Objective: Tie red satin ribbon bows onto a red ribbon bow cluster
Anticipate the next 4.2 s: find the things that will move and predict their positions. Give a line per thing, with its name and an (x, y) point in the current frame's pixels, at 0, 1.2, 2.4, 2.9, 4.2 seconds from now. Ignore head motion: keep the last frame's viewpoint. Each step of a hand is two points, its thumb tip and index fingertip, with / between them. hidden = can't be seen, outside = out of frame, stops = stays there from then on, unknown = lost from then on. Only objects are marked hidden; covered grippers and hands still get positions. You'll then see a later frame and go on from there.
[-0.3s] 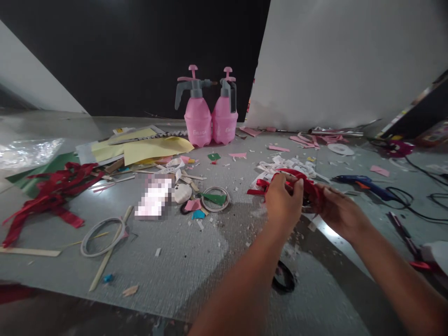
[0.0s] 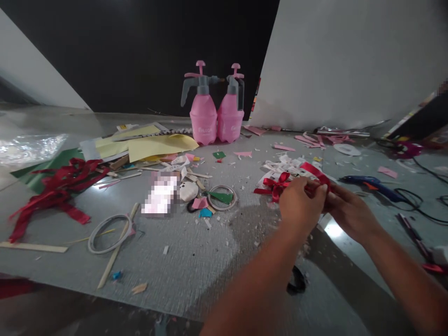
red satin ribbon strip: (318, 175) (312, 183) (375, 178) (340, 225) (382, 192)
left hand: (325, 187)/(321, 187) (298, 171)/(299, 176) (321, 196)/(314, 189) (210, 172)/(196, 159) (411, 212)/(405, 202)
right hand: (325, 194)/(319, 185) (331, 195)/(321, 186) outside (399, 194)/(397, 188) outside

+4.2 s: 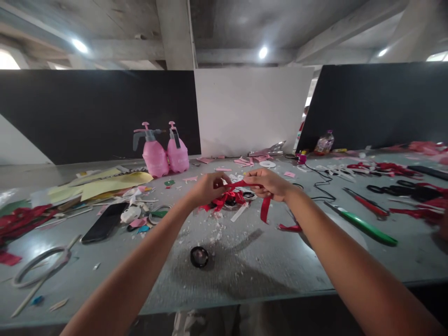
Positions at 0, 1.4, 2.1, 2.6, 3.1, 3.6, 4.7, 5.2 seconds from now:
red satin ribbon strip: (238, 185) (224, 198) (225, 195) stops
left hand: (230, 189)/(230, 186) (212, 182)/(215, 188) (212, 187)/(214, 187) (216, 191)/(215, 193) (218, 192)/(215, 194) (218, 188)/(219, 191) (218, 187)/(217, 186) (227, 201)/(227, 188)
right hand: (245, 180)/(251, 185) (236, 185)/(233, 188) (241, 185)/(240, 187) (240, 187)/(244, 192) (229, 193)/(235, 197) (230, 194)/(233, 191) stops

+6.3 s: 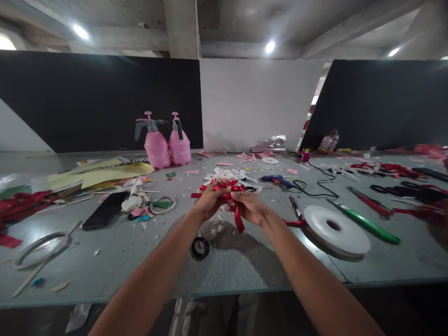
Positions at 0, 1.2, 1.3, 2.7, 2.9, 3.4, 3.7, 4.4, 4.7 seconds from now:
red satin ribbon strip: (230, 197) (232, 187) (228, 186) (287, 167) (264, 166) (288, 141) (273, 172) (248, 183) (250, 193)
left hand: (230, 188)/(228, 181) (226, 184)/(224, 186) (222, 181)/(221, 185) (223, 198)/(223, 184) (238, 177)/(236, 163) (258, 156)/(253, 170) (259, 168)/(246, 175) (245, 184)/(231, 189) (232, 187)/(218, 201)
right hand: (231, 194)/(229, 194) (234, 187)/(234, 184) (235, 187)/(235, 183) (316, 141)/(312, 150) (279, 129)/(280, 137) (332, 97)/(334, 108) (337, 142)/(337, 138) (259, 176)/(268, 189) (283, 188)/(287, 201)

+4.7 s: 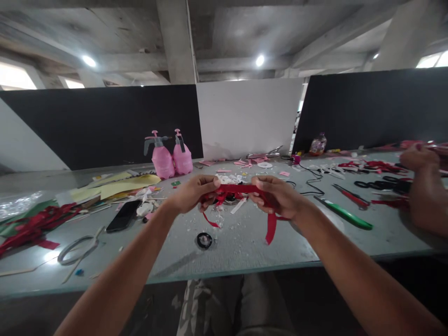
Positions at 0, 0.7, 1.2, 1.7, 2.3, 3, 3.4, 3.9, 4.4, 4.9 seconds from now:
red satin ribbon strip: (235, 189) (228, 220) (231, 220) (234, 233) (219, 237) (228, 227) (230, 233) (230, 227) (225, 241) (227, 228)
left hand: (223, 185)/(215, 195) (201, 200)/(206, 208) (200, 202)/(204, 207) (224, 211)/(224, 210) (218, 202)/(219, 203) (204, 209)/(202, 205) (220, 219)/(219, 216) (200, 212)/(203, 212) (221, 217)/(216, 211) (225, 234)/(218, 211)
right hand: (256, 183)/(261, 192) (253, 215)/(252, 219) (250, 212)/(248, 213) (259, 208)/(253, 217) (228, 227)/(224, 241) (261, 220)/(256, 226) (243, 215)/(240, 217) (253, 222)/(252, 223) (239, 229)/(235, 227) (234, 220)/(232, 224)

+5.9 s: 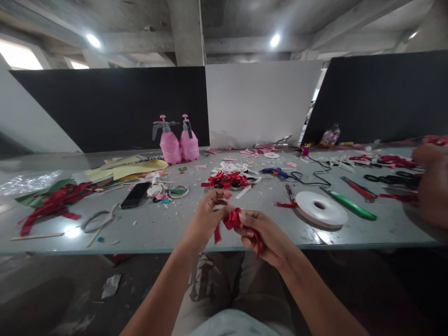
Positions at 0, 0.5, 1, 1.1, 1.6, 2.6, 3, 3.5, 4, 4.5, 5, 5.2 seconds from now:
red satin ribbon strip: (232, 218) (236, 214) (231, 212) (233, 213) (241, 204) (238, 216) (230, 215) (233, 217) (237, 220) (232, 221) stops
left hand: (232, 203)/(229, 196) (231, 210)/(231, 213) (214, 203)/(213, 208) (219, 204)/(218, 209) (238, 219)/(236, 218) (228, 210)/(229, 207) (224, 215)/(220, 213) (227, 211)/(222, 214) (230, 213)/(226, 216) (220, 207)/(217, 211) (219, 214)/(218, 216) (222, 218)/(222, 211)
right hand: (240, 215)/(239, 224) (242, 214)/(239, 215) (249, 215)/(244, 221) (249, 215)/(242, 219) (237, 208)/(235, 211) (250, 213)/(248, 206) (241, 210)/(244, 219) (243, 213)/(242, 219) (234, 222)/(234, 224) (240, 221)/(237, 217) (242, 220)/(241, 228) (240, 221)/(240, 229)

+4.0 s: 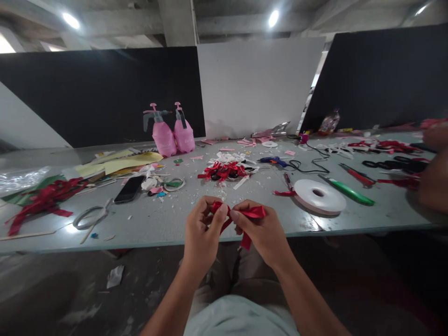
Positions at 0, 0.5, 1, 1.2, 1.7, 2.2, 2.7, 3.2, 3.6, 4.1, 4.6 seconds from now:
red satin ribbon strip: (233, 213) (228, 214) (228, 216) (228, 216) (234, 222) (227, 215) (230, 215) (238, 209) (238, 213) (236, 206) (235, 201)
left hand: (226, 205)/(222, 209) (214, 199)/(212, 204) (214, 207)/(213, 209) (217, 211)/(217, 203) (229, 215)/(230, 219) (219, 206)/(220, 215) (221, 205)/(224, 200) (239, 208)/(237, 215) (243, 205)/(238, 211) (241, 203)/(239, 211) (237, 194)/(231, 199)
right hand: (230, 214)/(230, 217) (236, 214)/(233, 209) (238, 212)/(238, 220) (236, 213)/(237, 222) (242, 216)/(240, 222) (241, 210)/(234, 211) (242, 205)/(235, 204) (254, 196)/(247, 195) (245, 200)/(243, 207) (241, 207)/(241, 211) (239, 209)/(235, 217)

